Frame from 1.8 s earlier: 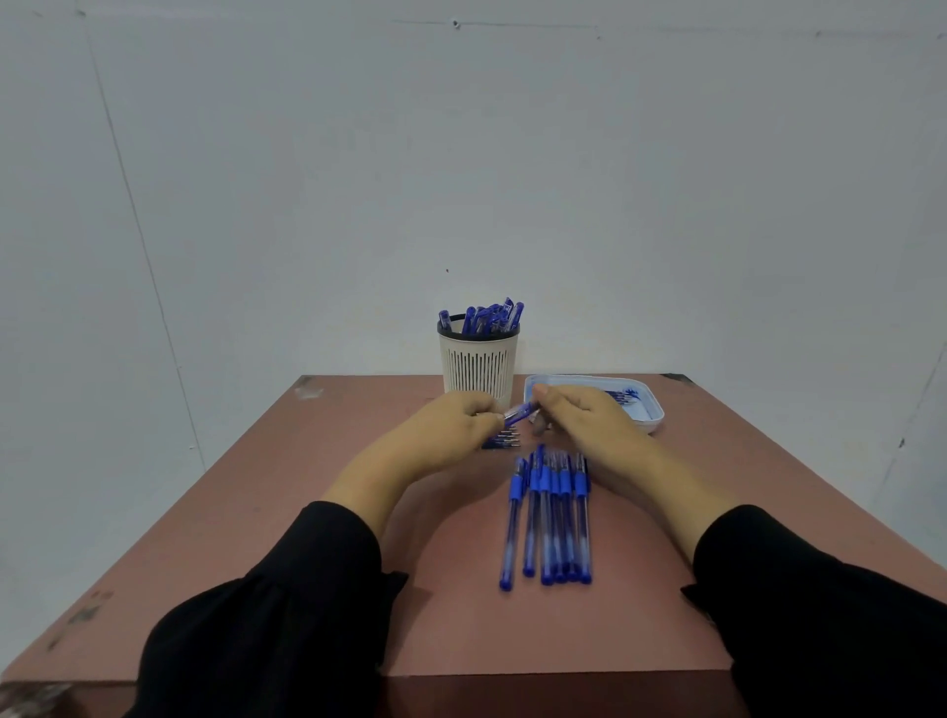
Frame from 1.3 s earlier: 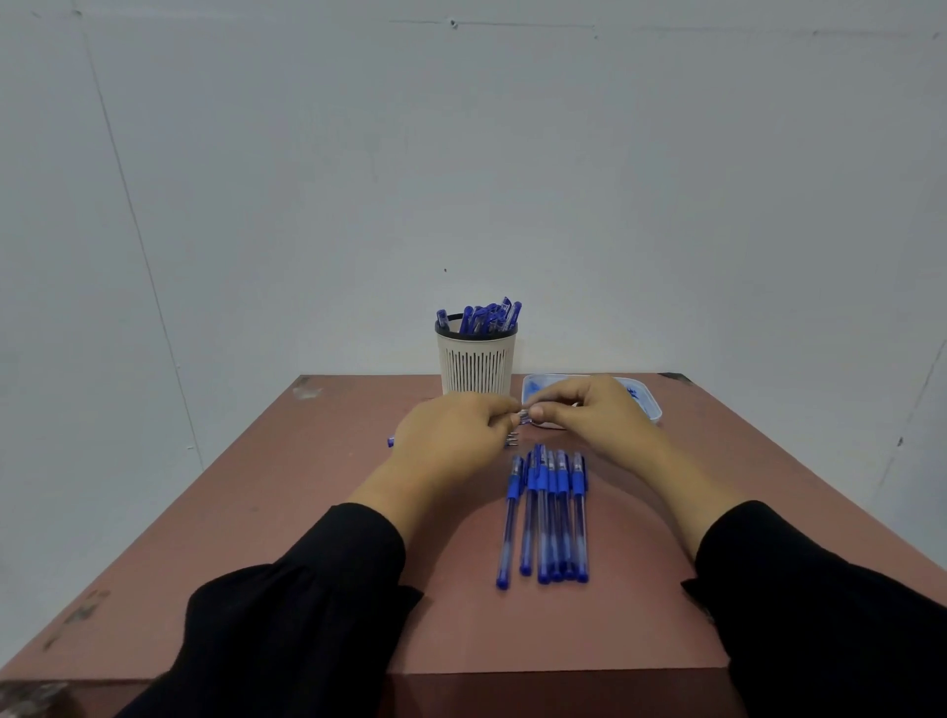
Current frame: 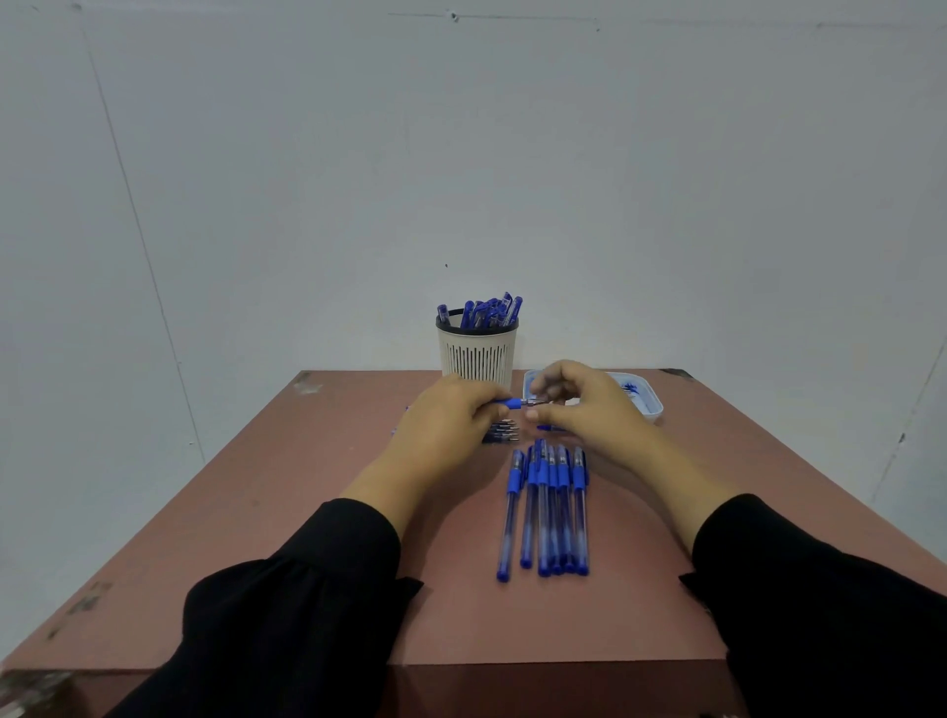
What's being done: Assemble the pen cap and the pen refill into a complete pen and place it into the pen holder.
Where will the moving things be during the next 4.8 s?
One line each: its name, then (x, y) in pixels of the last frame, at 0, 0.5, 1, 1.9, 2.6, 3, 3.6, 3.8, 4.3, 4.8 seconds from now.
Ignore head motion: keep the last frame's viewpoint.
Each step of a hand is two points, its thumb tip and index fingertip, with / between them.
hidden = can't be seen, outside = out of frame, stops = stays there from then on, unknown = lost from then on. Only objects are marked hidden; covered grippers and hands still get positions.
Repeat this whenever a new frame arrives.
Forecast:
blue pen barrel: (506, 403) (507, 401) (503, 398) (496, 401) (403, 364) (416, 367) (457, 378) (467, 380) (473, 385) (473, 390)
small metal pen tip: (531, 403) (532, 401) (537, 394) (567, 433) stops
blue pen refill: hidden hidden (522, 397) (521, 401) (517, 391) (462, 420) (471, 421) stops
blue pen refill: hidden hidden hidden hidden hidden hidden hidden (582, 391) (569, 383) (524, 390)
left hand: (501, 401)/(514, 398) (501, 396)/(512, 396) (495, 394)/(506, 392) (485, 397)/(500, 395) (388, 358)/(400, 354) (400, 359)/(412, 354) (447, 369)/(457, 361) (456, 371)/(467, 363) (462, 374)/(472, 365) (463, 377)/(467, 375)
right hand: (526, 408)/(529, 395) (530, 384)/(525, 397) (535, 400)/(536, 389) (538, 397)/(532, 388) (571, 385)/(562, 390) (500, 408)/(495, 410) (561, 388)/(555, 387) (596, 404)/(589, 402) (583, 375)/(577, 379) (554, 381)/(542, 389)

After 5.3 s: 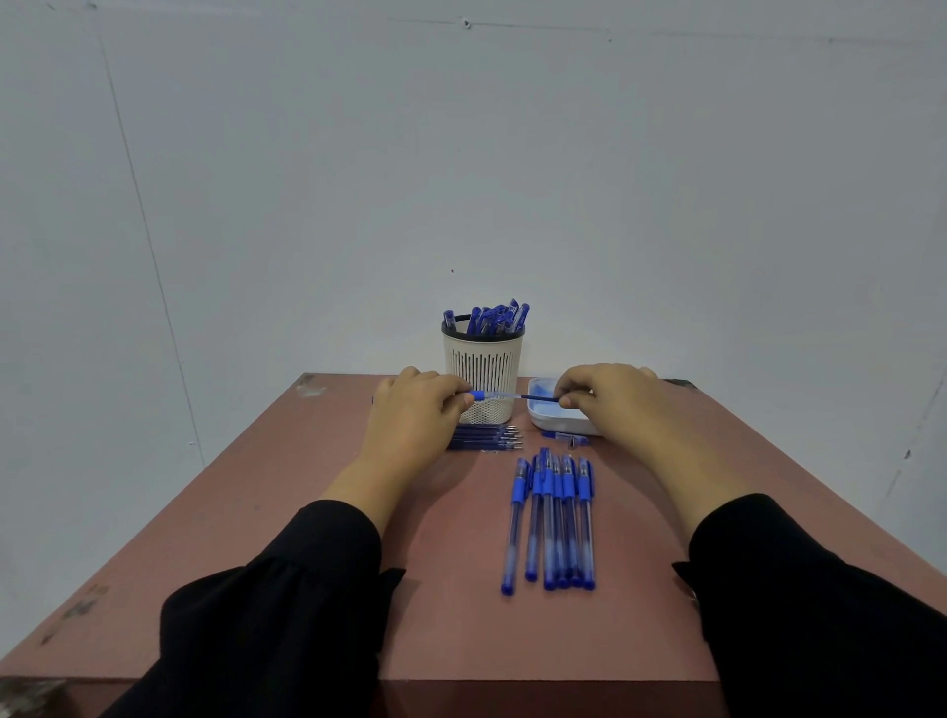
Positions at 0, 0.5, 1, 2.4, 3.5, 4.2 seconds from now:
blue pen barrel: (476, 395) (492, 401) (501, 400) (501, 391) (498, 401) (496, 399)
blue pen cap: (562, 435) (562, 435) (562, 435) (562, 435) (561, 436) (538, 399)
small metal pen tip: (571, 443) (571, 443) (571, 443) (522, 391) (518, 401) (515, 399)
left hand: (466, 381)/(470, 380) (484, 387)/(488, 386) (492, 387)/(496, 385) (493, 381)/(497, 381) (490, 388)/(492, 388) (486, 387)/(490, 384)
right hand: (569, 387)/(556, 395) (540, 388)/(527, 396) (533, 396)/(529, 402) (522, 376)/(520, 392) (575, 435)/(573, 434) (543, 399)/(542, 399)

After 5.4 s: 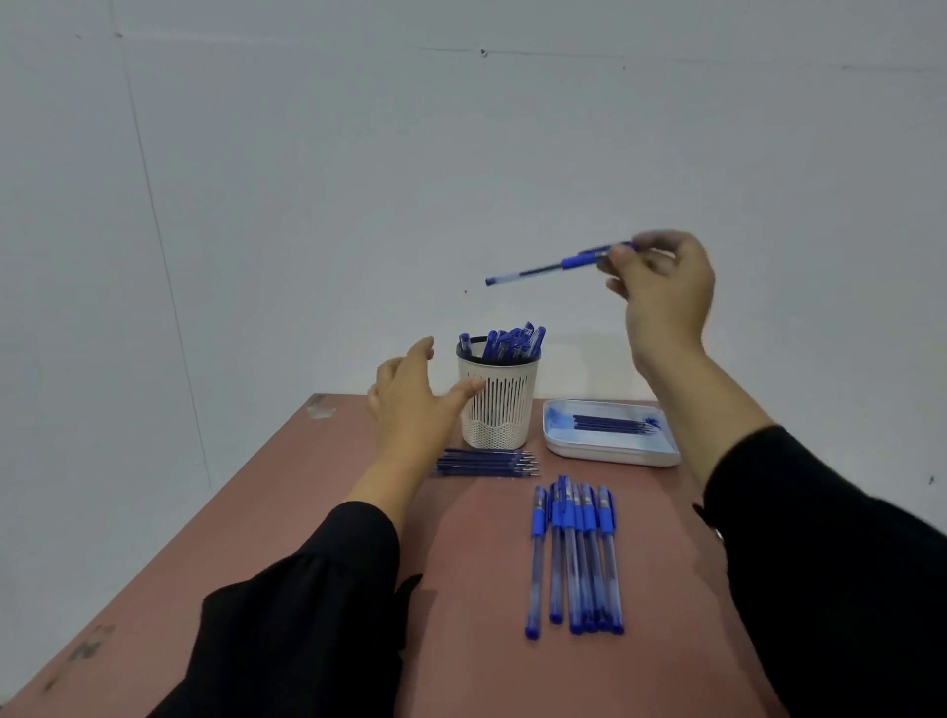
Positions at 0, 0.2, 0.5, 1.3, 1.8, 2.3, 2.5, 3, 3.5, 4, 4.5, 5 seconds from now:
blue pen barrel: (562, 265) (511, 301) (490, 339) (481, 400) (474, 447) hidden hidden hidden hidden hidden hidden hidden
blue pen cap: (611, 252) (530, 269) hidden hidden hidden hidden hidden hidden hidden hidden hidden hidden
blue pen barrel: (570, 555) (570, 555) (570, 555) (570, 555) (538, 497) (519, 446) (524, 445) (510, 445) (510, 445) (532, 441) (531, 438) (516, 429)
blue pen cap: hidden hidden hidden (564, 493) (574, 453) (545, 444) (552, 440) (566, 430) (576, 464) stops
small metal pen tip: hidden hidden hidden hidden hidden hidden hidden hidden (534, 444) (550, 438) (548, 436) (569, 423)
left hand: (479, 372)/(428, 334) (514, 381)/(451, 342) (511, 383)/(459, 345) (553, 504)/(514, 508) (563, 437)/(536, 493) (542, 436)/(532, 444) (555, 429)/(534, 446) (542, 426)/(517, 444) (509, 442)/(524, 433) (531, 431)/(535, 437) (528, 429)/(528, 438) (509, 418)/(510, 427)
right hand: (618, 251)/(637, 245) (528, 267)/(534, 258) (480, 306)/(486, 327) (565, 484)/(544, 480) (571, 436)/(562, 444) (553, 442)/(545, 433) (558, 439)/(551, 429) (578, 429)/(572, 426) (579, 431)/(579, 446) (543, 428)/(540, 436) (544, 438)/(542, 428) (572, 427)/(566, 421)

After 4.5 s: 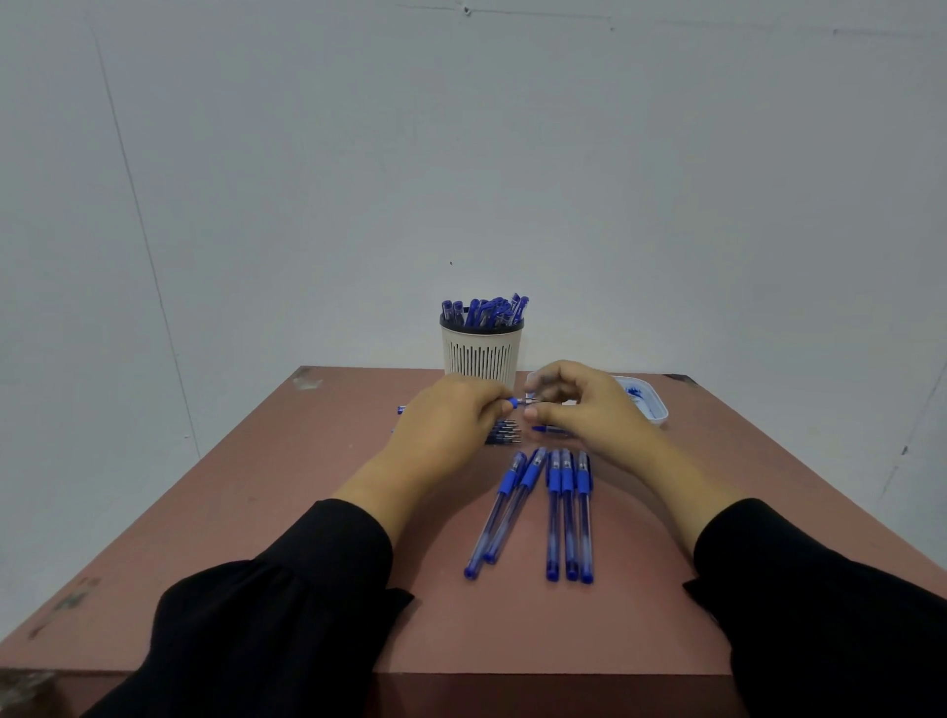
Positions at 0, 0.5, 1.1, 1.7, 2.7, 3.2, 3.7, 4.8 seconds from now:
blue pen barrel: (511, 403) (496, 395) (489, 395) (488, 403) (489, 404) (489, 403) (488, 403) (406, 377)
small metal pen tip: (528, 401) (549, 390) (563, 434) (542, 439) (535, 443) (553, 431) (556, 435) hidden
blue pen refill: hidden (511, 395) (506, 393) (510, 403) (510, 404) (510, 403) (508, 403) (456, 430)
left hand: (508, 395)/(508, 404) (490, 384)/(491, 394) (482, 384)/(484, 390) (483, 395)/(491, 400) (485, 396)/(490, 398) (485, 395)/(490, 397) (484, 395)/(491, 397) (393, 363)/(409, 361)
right hand: (524, 403)/(522, 394) (552, 394)/(546, 387) (570, 429)/(552, 424) (541, 424)/(528, 413) (541, 440)/(526, 441) (558, 425)/(540, 423) (555, 418)/(542, 413) (494, 410)/(489, 412)

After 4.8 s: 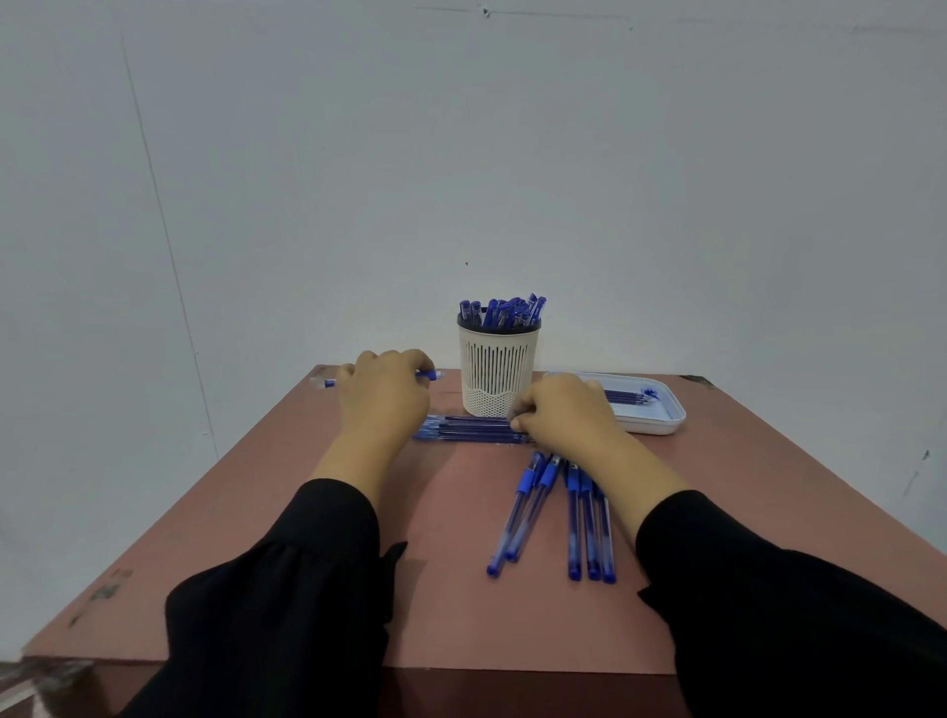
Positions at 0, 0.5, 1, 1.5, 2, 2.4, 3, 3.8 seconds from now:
blue pen barrel: (425, 376) (442, 381) (442, 380) (444, 380) (469, 385) (491, 391) stops
blue pen refill: (473, 429) (473, 452) (469, 450) (492, 446) stops
blue pen refill: hidden hidden hidden hidden (590, 393) (584, 384) (544, 388) (540, 385)
left hand: (411, 363)/(427, 361) (430, 369)/(445, 367) (432, 369)/(447, 366) (435, 368)/(450, 367) (457, 375)/(474, 372) (487, 378)/(494, 373) (485, 373)/(485, 379) (481, 373)/(484, 376)
right hand: (511, 410)/(506, 412) (541, 394)/(532, 393) (492, 446)/(507, 444) (535, 396)/(539, 400) (602, 409)/(596, 414) (603, 375)/(591, 380) (567, 383)/(543, 379) (570, 383)/(543, 378)

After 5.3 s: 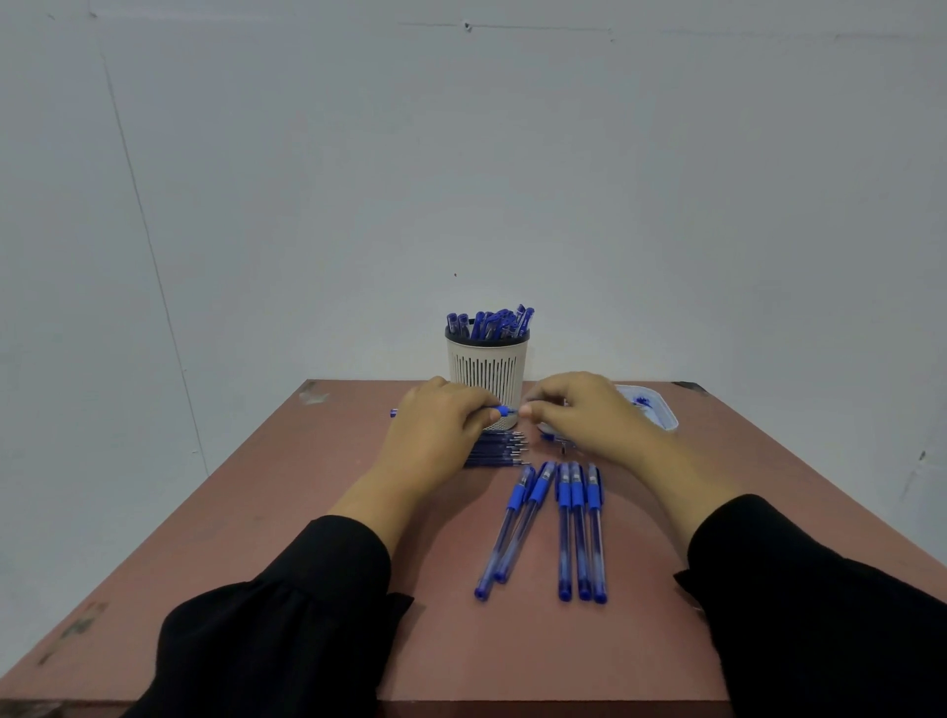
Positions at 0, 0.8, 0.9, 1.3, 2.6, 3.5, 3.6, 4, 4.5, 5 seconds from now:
blue pen barrel: (502, 410) (495, 405) (499, 406) (500, 403) (497, 405) (498, 409) (499, 407) (501, 400) (489, 345) (507, 289)
blue pen cap: (553, 438) (553, 438) (553, 438) hidden (559, 438) (520, 412) (517, 410) (518, 398) (530, 340) (525, 256)
small metal pen tip: (564, 452) (523, 405) (517, 406) (515, 403) (517, 403) hidden hidden hidden hidden hidden
left hand: (496, 401)/(500, 401) (488, 395)/(492, 397) (491, 397)/(495, 399) (494, 395)/(497, 396) (492, 395)/(496, 393) (495, 400)/(501, 396) (496, 393)/(502, 389) (490, 377)/(488, 400) (493, 349)/(477, 319) (503, 363)/(452, 338)
right hand: (518, 404)/(523, 422) (527, 408)/(521, 403) (519, 405)/(512, 412) (511, 394)/(513, 404) (569, 442)/(569, 437) (527, 405)/(521, 403) (521, 402)/(516, 409) (518, 403)/(510, 390) (536, 341)/(537, 323) (519, 251)/(526, 237)

